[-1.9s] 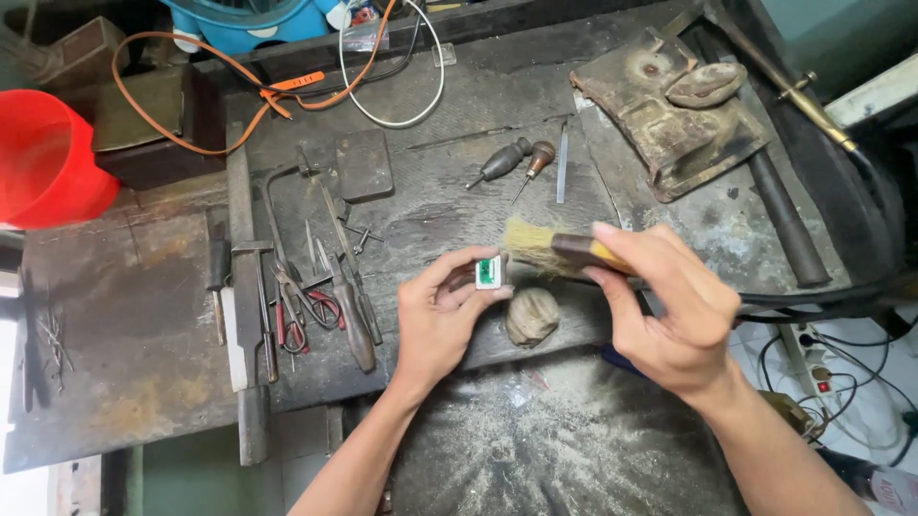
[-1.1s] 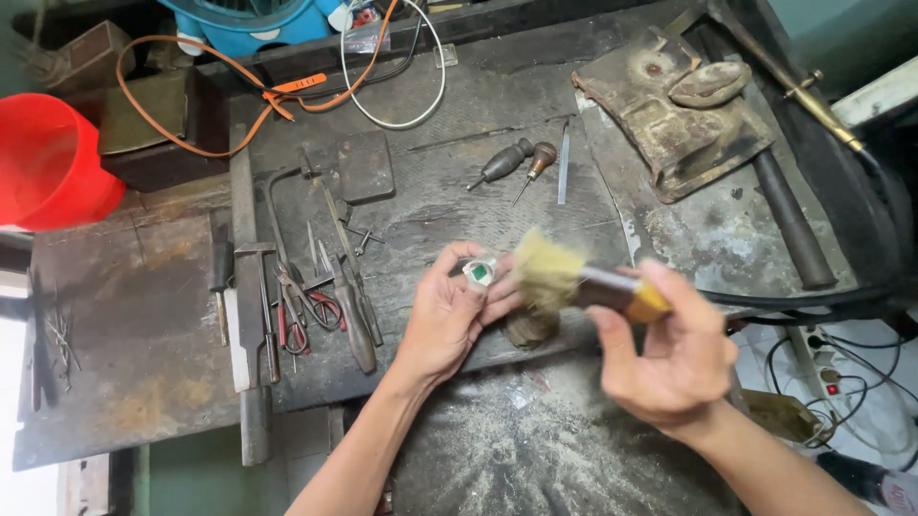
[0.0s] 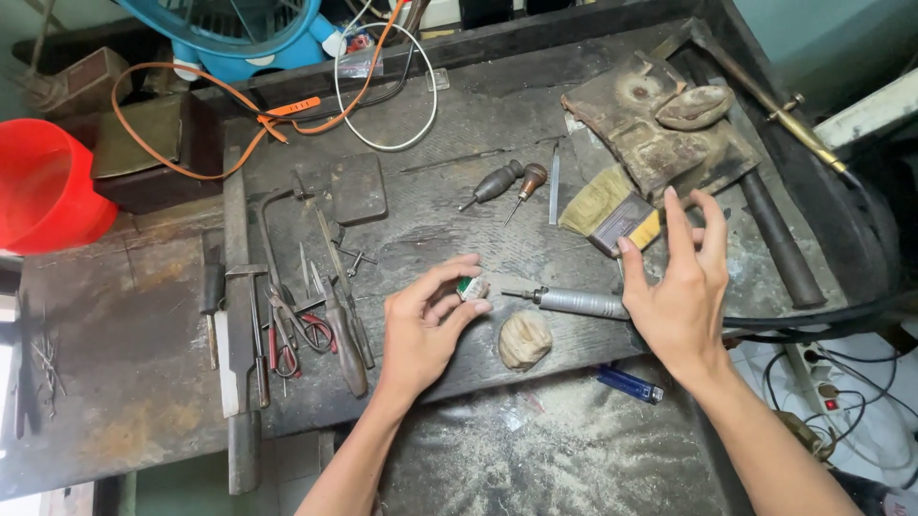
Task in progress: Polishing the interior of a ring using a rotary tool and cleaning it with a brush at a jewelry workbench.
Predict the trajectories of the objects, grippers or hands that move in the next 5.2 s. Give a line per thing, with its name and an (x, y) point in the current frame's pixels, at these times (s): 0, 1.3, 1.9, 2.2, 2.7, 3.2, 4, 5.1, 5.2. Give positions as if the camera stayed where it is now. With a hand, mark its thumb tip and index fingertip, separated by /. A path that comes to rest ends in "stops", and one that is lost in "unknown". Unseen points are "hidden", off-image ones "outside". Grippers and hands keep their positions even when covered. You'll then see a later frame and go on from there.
left hand: (488, 303)/(479, 271) (473, 308)/(472, 244) (507, 109)/(481, 51) outside outside outside outside (489, 313)/(478, 277) (488, 309)/(486, 282)
right hand: (625, 240)/(668, 192) (564, 297)/(577, 277) (564, 302)/(578, 274) (555, 305)/(570, 275) (559, 304)/(570, 279) (558, 302)/(570, 277) (561, 301)/(571, 276) (567, 308)/(576, 279) (565, 309)/(575, 278)

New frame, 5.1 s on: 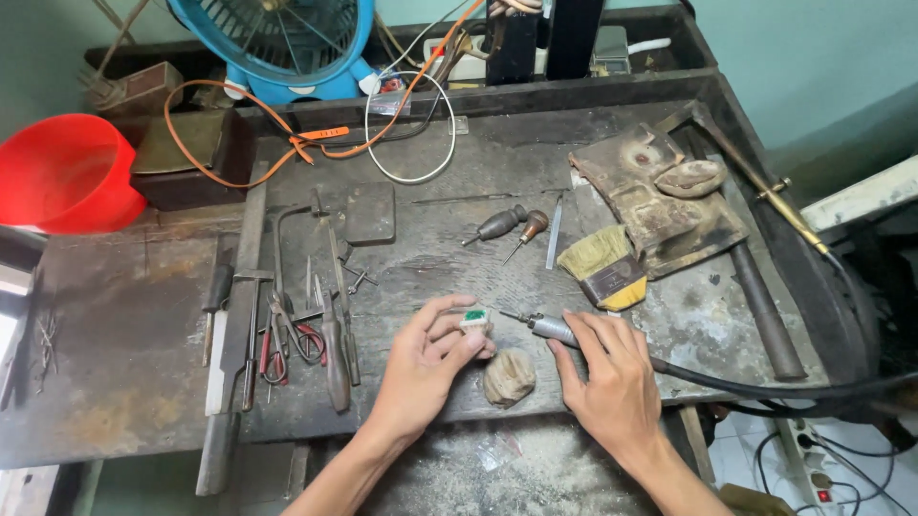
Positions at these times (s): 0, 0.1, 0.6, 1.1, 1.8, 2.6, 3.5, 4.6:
silver ring with green stone: (475, 320) (478, 320) (482, 316) (482, 322) (488, 323) (491, 320) (507, 326) (515, 330)
silver rotary tool handpiece: (559, 331) (559, 330) (559, 330) (573, 328) (564, 334) (577, 333) (575, 362) (560, 354)
left hand: (480, 337)/(474, 302) (479, 333)/(481, 308) (482, 328)/(474, 293) (476, 324)/(485, 326) (493, 343)/(485, 341) (502, 340)/(487, 303) (515, 350)/(516, 311) (516, 348)/(526, 317)
right hand: (554, 343)/(566, 316) (553, 343)/(565, 316) (555, 343)/(567, 309) (578, 342)/(585, 314) (572, 349)/(580, 320) (577, 346)/(588, 317) (574, 379)/(576, 348) (561, 371)/(563, 337)

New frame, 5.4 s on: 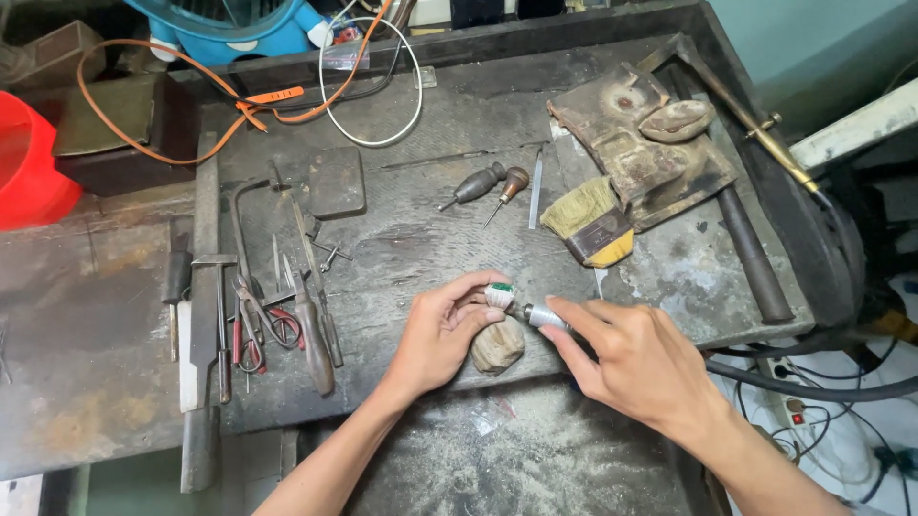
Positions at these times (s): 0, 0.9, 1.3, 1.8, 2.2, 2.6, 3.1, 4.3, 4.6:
silver rotary tool handpiece: (548, 318) (547, 324) (545, 316) (545, 315) (544, 321) (547, 322) (572, 326) (562, 320) (546, 320)
left hand: (498, 313)/(508, 284) (498, 313)/(510, 285) (499, 313)/(509, 285) (500, 314)/(510, 286) (500, 313)/(509, 285) (500, 314)/(510, 284) (491, 303)/(492, 271) stops
right hand: (548, 335)/(549, 300) (545, 340)/(549, 308) (545, 332)/(548, 298) (544, 333)/(546, 297) (546, 337)/(548, 302) (547, 339)/(549, 305) (568, 343)/(573, 308) (557, 336)/(560, 301) (549, 330)/(545, 311)

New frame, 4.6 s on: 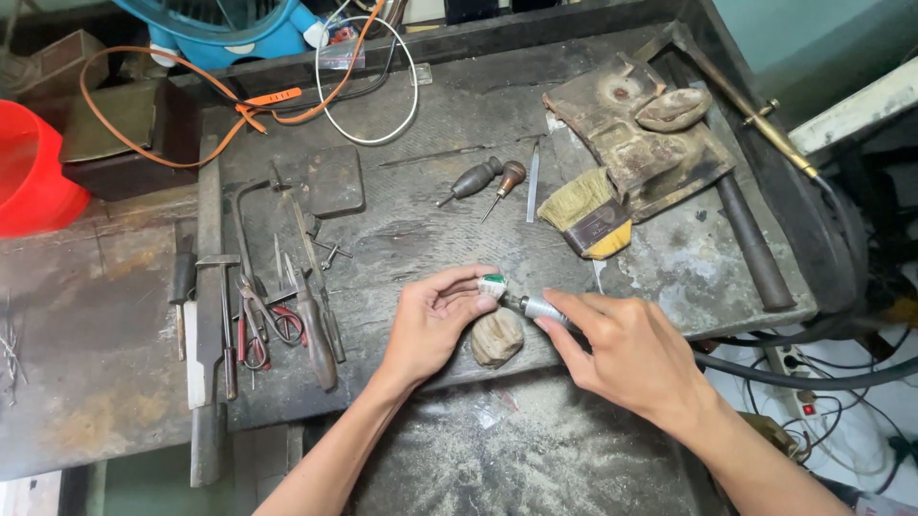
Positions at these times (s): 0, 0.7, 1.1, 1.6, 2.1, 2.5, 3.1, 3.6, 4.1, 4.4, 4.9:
silver rotary tool handpiece: (544, 311) (541, 309) (535, 308) (538, 311) (559, 308) (570, 307) (563, 311) (559, 307) stops
left hand: (495, 299)/(490, 262) (492, 298)/(492, 263) (493, 301)/(492, 264) (493, 302)/(494, 266) (482, 291)/(484, 256) (475, 288)/(484, 266) (488, 296)/(501, 267) (492, 299)/(508, 274) stops
right hand: (546, 321)/(543, 303) (543, 318)/(539, 303) (538, 322)/(533, 305) (540, 322)/(535, 305) (556, 320)/(550, 299) (569, 320)/(575, 295) (563, 320)/(564, 301) (559, 315)/(559, 301) stops

